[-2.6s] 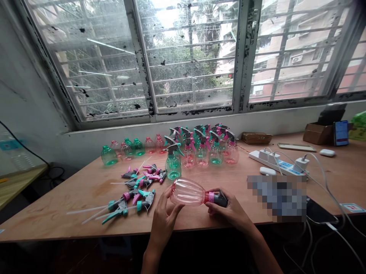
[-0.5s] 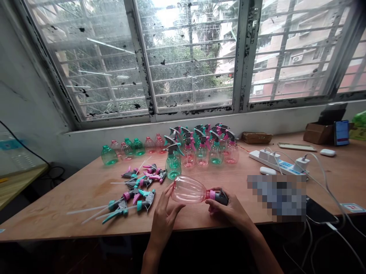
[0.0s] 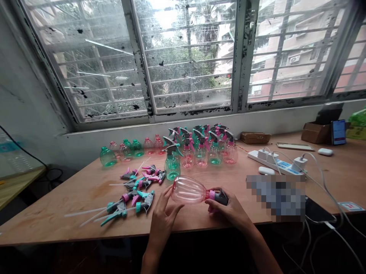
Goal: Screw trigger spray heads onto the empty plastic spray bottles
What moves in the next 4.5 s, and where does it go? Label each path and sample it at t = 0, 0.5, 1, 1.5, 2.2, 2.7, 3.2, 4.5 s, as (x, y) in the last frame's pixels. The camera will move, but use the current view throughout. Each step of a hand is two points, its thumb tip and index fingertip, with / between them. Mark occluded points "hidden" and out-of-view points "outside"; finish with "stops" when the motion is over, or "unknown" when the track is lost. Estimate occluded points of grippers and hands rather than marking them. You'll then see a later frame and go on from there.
left hand: (181, 202)/(175, 187) (180, 201)/(175, 187) (183, 203)/(175, 186) (182, 203)/(174, 187) (183, 203)/(174, 187) (184, 204)/(174, 189) (182, 204)/(175, 189) (183, 205)/(178, 196)
right hand: (207, 201)/(208, 195) (207, 202)/(208, 196) (206, 202)/(208, 196) (206, 203)/(207, 197) (205, 204)/(207, 197) (205, 203)/(207, 197) (205, 202)/(207, 197) (208, 201)/(208, 204)

